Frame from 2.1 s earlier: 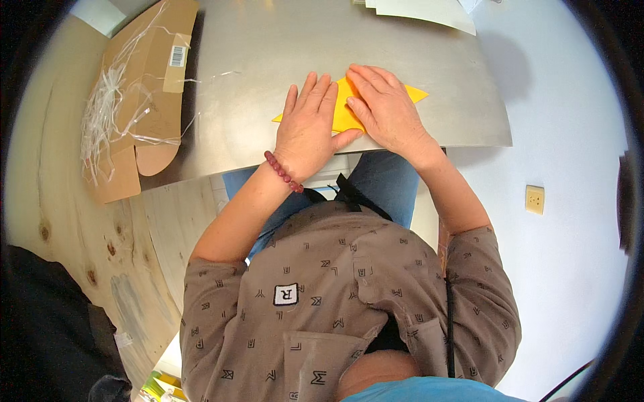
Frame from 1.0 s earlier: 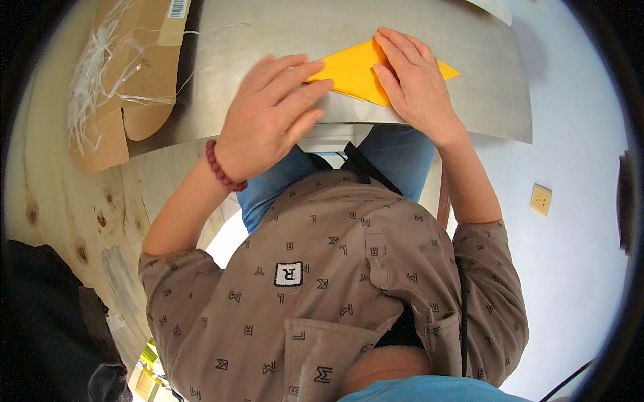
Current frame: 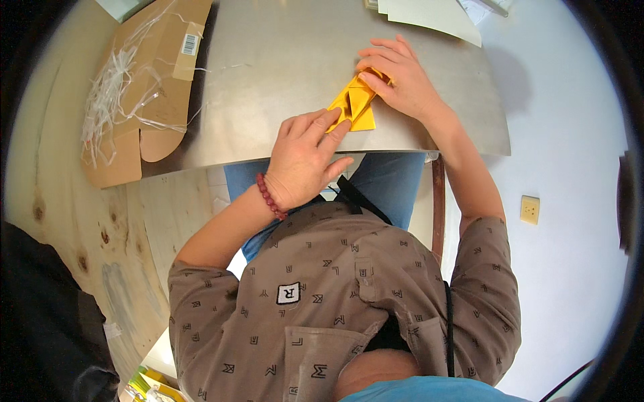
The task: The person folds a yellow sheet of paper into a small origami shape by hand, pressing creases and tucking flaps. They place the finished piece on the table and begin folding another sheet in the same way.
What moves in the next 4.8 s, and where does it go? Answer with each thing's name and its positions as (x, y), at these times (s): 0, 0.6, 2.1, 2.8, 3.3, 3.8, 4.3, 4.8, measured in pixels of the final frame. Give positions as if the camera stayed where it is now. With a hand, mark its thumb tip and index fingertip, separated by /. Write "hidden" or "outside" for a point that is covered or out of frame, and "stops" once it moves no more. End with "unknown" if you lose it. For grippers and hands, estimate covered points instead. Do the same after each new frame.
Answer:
folded gold foil paper: (355, 104) (364, 98) stops
left hand: (342, 159)/(346, 122) (357, 169)/(355, 129) (352, 88)/(353, 81) (349, 92)/(354, 81) (349, 95)/(350, 86) (354, 89)/(361, 74) (357, 91)/(369, 69) (354, 90)/(369, 65)
right hand: (367, 78)/(367, 69) (367, 77)/(378, 59) (364, 80)/(372, 61) (394, 55)/(399, 42) (380, 60)/(378, 49) (382, 62)/(379, 52) (386, 64)/(382, 55) (384, 96)/(382, 74)

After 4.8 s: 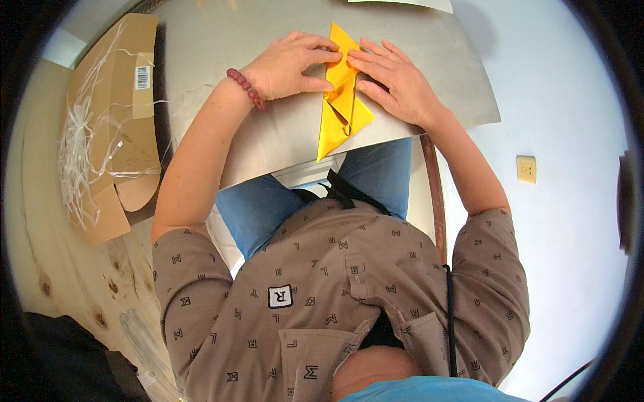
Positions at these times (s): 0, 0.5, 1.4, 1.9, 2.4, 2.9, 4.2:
folded gold foil paper: (341, 90) (341, 90) (342, 112) (341, 99) (340, 95) (344, 117) (322, 112)
left hand: (325, 84)/(335, 54) (322, 81)/(337, 53) (334, 126)/(329, 70) (325, 128)/(330, 78) (334, 118)/(328, 77) (339, 143)/(332, 103) (316, 126)/(324, 128)
right hand: (358, 84)/(352, 61) (359, 155)/(346, 123) (360, 152)/(358, 133) (356, 138)/(366, 136) (355, 129)/(369, 128) (361, 156)/(348, 149) (354, 145)/(352, 144)

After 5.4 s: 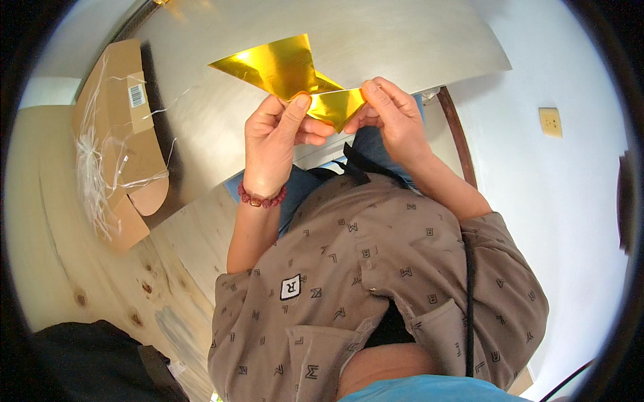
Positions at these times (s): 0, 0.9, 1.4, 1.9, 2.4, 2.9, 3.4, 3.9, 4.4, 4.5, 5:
folded gold foil paper: (302, 82) (310, 80) (315, 75) (316, 74) (314, 76) (313, 79) (321, 72) (314, 73) (346, 85) (351, 108) (334, 137)
left hand: (300, 95)/(310, 101) (307, 93)/(314, 105) (312, 85)/(314, 105) (313, 80)/(317, 99) (312, 86)/(318, 98) (310, 94)/(313, 107) (328, 100)/(322, 112) (294, 84)/(303, 97) (312, 127)/(309, 105) (310, 135)/(311, 119) (310, 140)/(305, 131)
right hand: (366, 86)/(352, 102) (361, 103)/(346, 108) (355, 111)/(337, 102) (354, 114)/(338, 104) (344, 128)/(334, 114) (381, 95)/(372, 101) (344, 119)/(346, 102) (345, 110)/(356, 108) (400, 78)/(401, 59) (418, 74)/(422, 53) (341, 122)/(333, 114)

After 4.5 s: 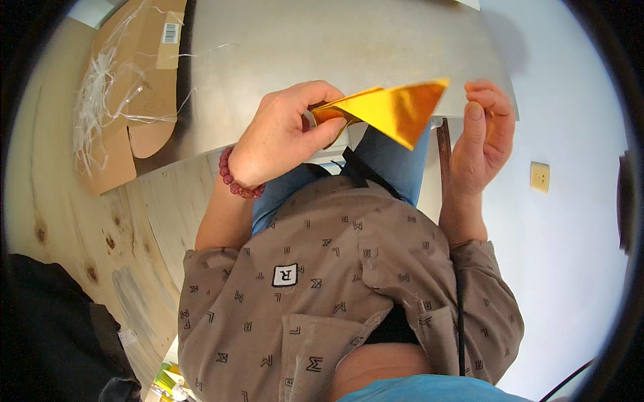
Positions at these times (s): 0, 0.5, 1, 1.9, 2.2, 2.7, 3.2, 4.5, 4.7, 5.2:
folded gold foil paper: (382, 111) (368, 128) (369, 130) (362, 142) (366, 137) (359, 123) (358, 120) (374, 104) (396, 81) (398, 93)
left hand: (338, 123)/(342, 109) (345, 124)/(342, 115) (354, 119)/(331, 125) (344, 101)/(326, 127) (352, 114)/(345, 119) (334, 99)/(332, 102) (332, 96)/(331, 102) (316, 127)/(313, 136) (309, 126)/(305, 135) (354, 130)/(335, 103)
right hand: (455, 98)/(464, 82) (378, 118)/(375, 107) (375, 117)/(372, 107) (368, 122)/(369, 115) (364, 117)/(366, 113) (370, 112)/(374, 109) (357, 100)/(357, 98) (370, 69)/(365, 69) (402, 44)/(389, 47) (412, 55)/(407, 56)

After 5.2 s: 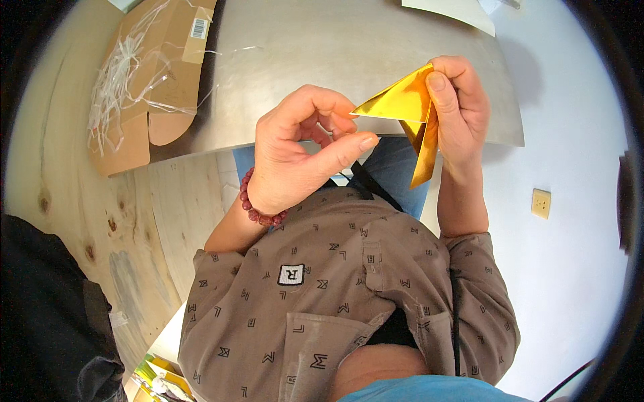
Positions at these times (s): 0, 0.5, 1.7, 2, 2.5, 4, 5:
folded gold foil paper: (411, 111) (398, 106) (362, 94) (362, 76) (345, 20) (341, 6) (332, 4)
left hand: (367, 141)/(353, 114) (335, 103)/(331, 104) (345, 79)/(344, 89) (349, 61)/(352, 77) (336, 8)/(338, 24) (333, 36)/(331, 22) (335, 34)/(328, 32)
right hand: (427, 77)/(423, 77) (407, 74)/(408, 72) (364, 72)/(368, 93) (364, 65)/(373, 78) (357, 39)/(358, 43) (363, 28)/(353, 20) (359, 19)/(352, 28)

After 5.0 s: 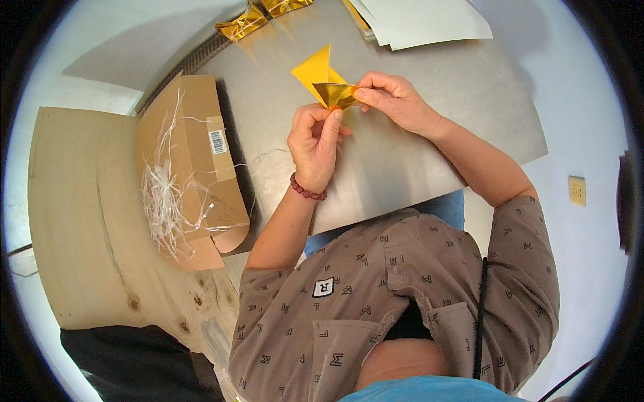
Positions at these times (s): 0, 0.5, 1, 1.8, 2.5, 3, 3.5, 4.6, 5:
folded gold foil paper: (325, 82) (324, 93) stops
left hand: (340, 115)/(333, 113) (335, 108)/(329, 109) (335, 110)/(337, 105) (328, 107)/(334, 103) (320, 106)/(330, 102) stops
right hand: (356, 93)/(353, 101) (354, 104)/(352, 108) (353, 103)/(344, 97) (350, 104)/(348, 102) (351, 100)/(347, 99) (353, 94)/(348, 96) (353, 92)/(351, 95) (358, 80)/(353, 95) (355, 91)/(354, 99)

